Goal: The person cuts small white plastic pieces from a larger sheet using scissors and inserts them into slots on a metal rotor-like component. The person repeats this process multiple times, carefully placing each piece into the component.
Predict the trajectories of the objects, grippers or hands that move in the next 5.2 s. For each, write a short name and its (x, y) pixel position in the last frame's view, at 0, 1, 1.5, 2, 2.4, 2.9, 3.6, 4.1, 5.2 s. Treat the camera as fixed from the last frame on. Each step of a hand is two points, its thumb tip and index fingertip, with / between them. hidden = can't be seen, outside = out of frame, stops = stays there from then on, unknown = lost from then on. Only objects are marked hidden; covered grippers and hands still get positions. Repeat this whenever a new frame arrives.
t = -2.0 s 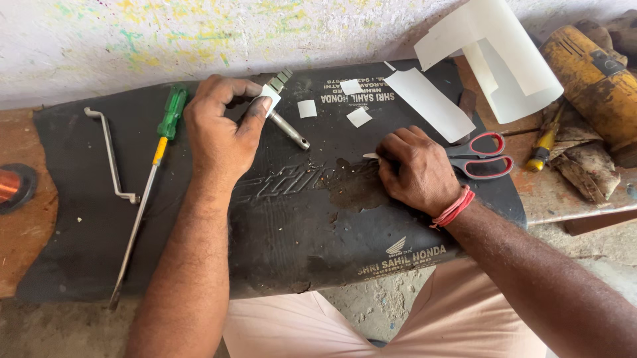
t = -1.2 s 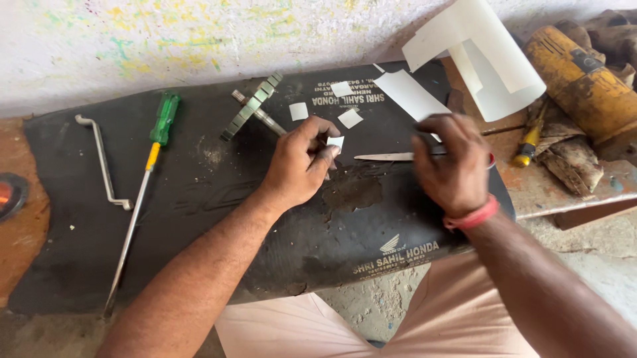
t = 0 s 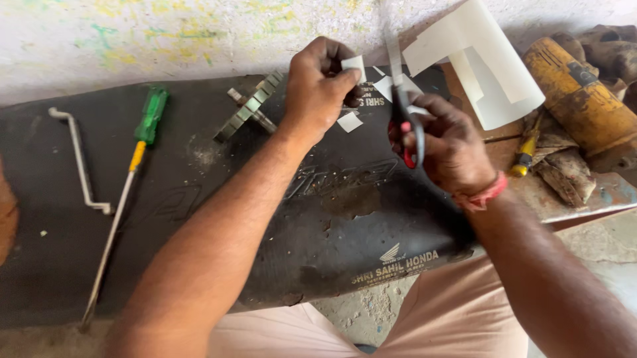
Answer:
scissors with red and black handles: (400, 97) (372, 117) (369, 117) (370, 117) (371, 117) (405, 95) (414, 139) (386, 110) (386, 110)
small white plastic square: (353, 69) (339, 56) (339, 55) (338, 55) (337, 55) (329, 53) (353, 149) (355, 152) (350, 154)
left hand: (357, 69)/(354, 60) (340, 57)/(336, 49) (342, 58)/(338, 49) (344, 59)/(338, 50) (344, 59)/(338, 50) (340, 62)/(326, 62) (351, 147)/(348, 139) (348, 151)/(348, 119) (337, 153)/(340, 147)
right hand: (409, 134)/(405, 101) (381, 162)/(368, 126) (373, 165)/(366, 127) (374, 165)/(367, 131) (373, 167)/(368, 133) (392, 135)/(395, 110) (419, 158)/(432, 155) (368, 150)/(364, 139) (360, 151)/(361, 146)

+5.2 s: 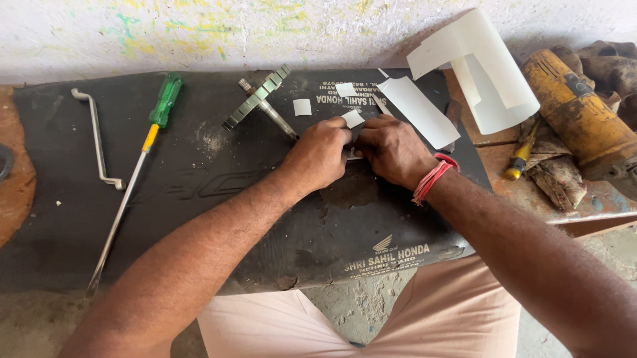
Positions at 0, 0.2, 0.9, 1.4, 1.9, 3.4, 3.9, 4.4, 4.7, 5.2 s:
scissors with red and black handles: (386, 111) (386, 111) (386, 111) (400, 122) (418, 112) (453, 152) (454, 157) (449, 153) (453, 151) (445, 149)
small white plastic square: (352, 154) (353, 156) (354, 151) (359, 150) (356, 152) (363, 141) stops
left hand: (339, 153)/(343, 148) (338, 153)/(344, 149) (334, 153)/(347, 150) (339, 165)/(344, 155) (351, 162)/(344, 154) (359, 168)/(352, 150) stops
right hand: (361, 152)/(362, 147) (364, 153)/(362, 148) (383, 158)/(368, 150) (393, 135)/(390, 123) (419, 122)/(410, 98) (371, 141)/(377, 137) (374, 139)/(382, 133) (370, 143)/(377, 137) (375, 135)/(384, 131) (370, 139)/(375, 135)

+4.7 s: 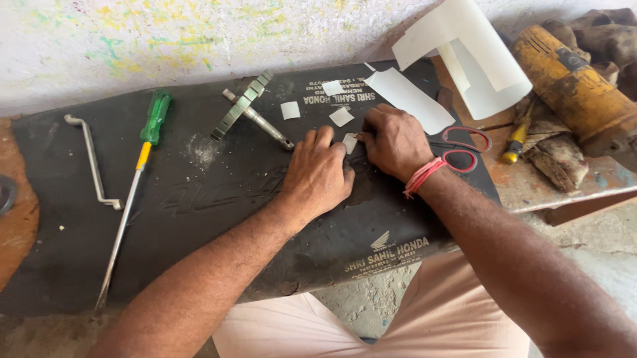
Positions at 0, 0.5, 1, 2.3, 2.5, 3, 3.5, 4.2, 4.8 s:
scissors with red and black handles: (438, 146) (429, 145) (434, 143) (445, 146) (433, 144) (425, 147) (437, 152) (445, 164) (435, 151)
left hand: (346, 170)/(337, 157) (346, 169)/(339, 153) (344, 154)/(334, 146) (349, 130)/(335, 134) (333, 128)/(332, 113) (324, 149)/(336, 120) (325, 151)/(338, 133) (322, 151)/(333, 129) (324, 152)/(335, 127)
right hand: (360, 134)/(369, 130) (355, 139)/(360, 134) (361, 138)/(364, 127) (375, 128)/(372, 120) (363, 141)/(358, 132) (367, 151)/(351, 143) (372, 160)/(360, 154) (383, 159)/(361, 143) (371, 160)/(355, 149)

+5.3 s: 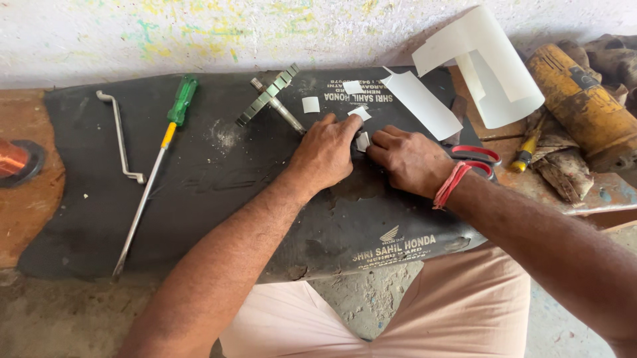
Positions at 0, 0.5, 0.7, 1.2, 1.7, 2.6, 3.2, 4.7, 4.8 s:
scissors with red and black handles: (454, 156) (459, 156) (416, 147) stops
small white plastic square: (362, 141) (359, 140) (364, 114) (364, 86) (358, 97) (361, 107) (360, 108) (354, 94) (357, 95)
left hand: (343, 149)/(355, 124) (356, 147)/(364, 118) (364, 123)/(369, 98) (353, 93)/(350, 66) (351, 99)/(347, 95) (355, 107)/(353, 102) (354, 105)/(350, 104) (348, 97)/(346, 88) (347, 94)/(346, 84)
right hand: (390, 171)/(378, 157) (384, 159)/(381, 153) (383, 104)/(384, 112) (370, 86)/(372, 69) (364, 97)/(365, 84) (365, 107)/(374, 104) (365, 105)/(371, 102) (359, 104)/(359, 92) (359, 102)/(362, 92)

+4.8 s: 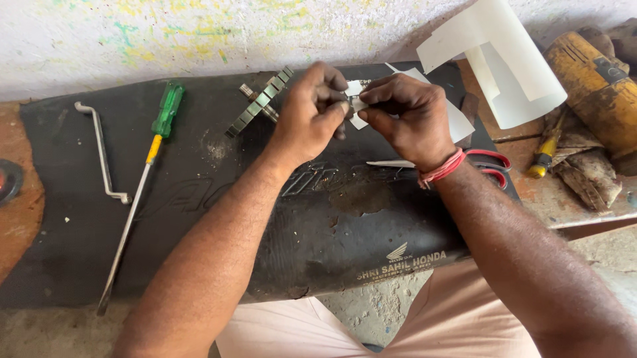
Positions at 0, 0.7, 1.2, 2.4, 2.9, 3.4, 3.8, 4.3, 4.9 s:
slotted metal rotor with shaft: (260, 101) (260, 101) (260, 101) (292, 98) (308, 98) stops
small white plastic square: (358, 105) (362, 111) (354, 110) (303, 99) (313, 111) (313, 103) stops
left hand: (348, 104)/(346, 93) (359, 111)/(358, 106) (311, 99)/(290, 53) (306, 124)/(272, 74) (325, 142)/(317, 60) (309, 118)/(311, 55) (302, 108)/(310, 54) stops
right hand: (362, 113)/(364, 102) (364, 112)/(367, 104) (360, 117)/(361, 107) (313, 104)/(315, 94) (320, 114)/(321, 107) (315, 112)/(323, 110) (314, 118)/(317, 108) (314, 119)/(313, 99) (311, 116)/(322, 110)

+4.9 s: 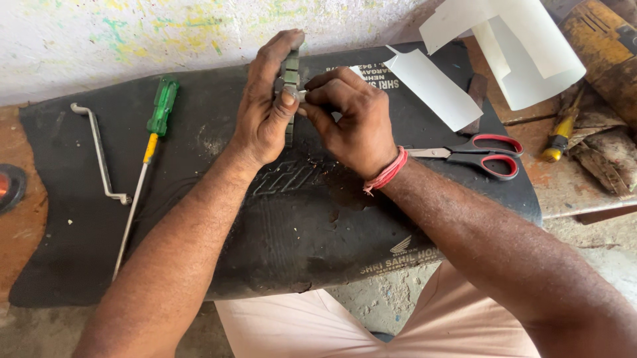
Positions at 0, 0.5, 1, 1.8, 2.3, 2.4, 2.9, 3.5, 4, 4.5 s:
slotted metal rotor with shaft: (291, 87) (290, 93) (290, 95) (293, 96) (293, 93) (292, 93) (300, 87) (317, 94) (315, 98) (320, 101)
left hand: (289, 99)/(296, 41) (283, 83)/(292, 41) (285, 85)/(293, 42) (290, 87)/(297, 43) (289, 88)/(299, 45) (289, 87)/(298, 44) (296, 91)/(306, 38) (331, 149)/(313, 90) (335, 147)/(316, 98) (314, 98)/(316, 101)
right hand: (301, 107)/(312, 101) (312, 110)/(319, 95) (307, 105)/(313, 99) (306, 105)/(314, 100) (302, 99)/(308, 94) (303, 100)/(309, 93) (306, 116)/(316, 96) (335, 117)/(346, 63) (330, 114)/(337, 62) (326, 113)/(336, 61)

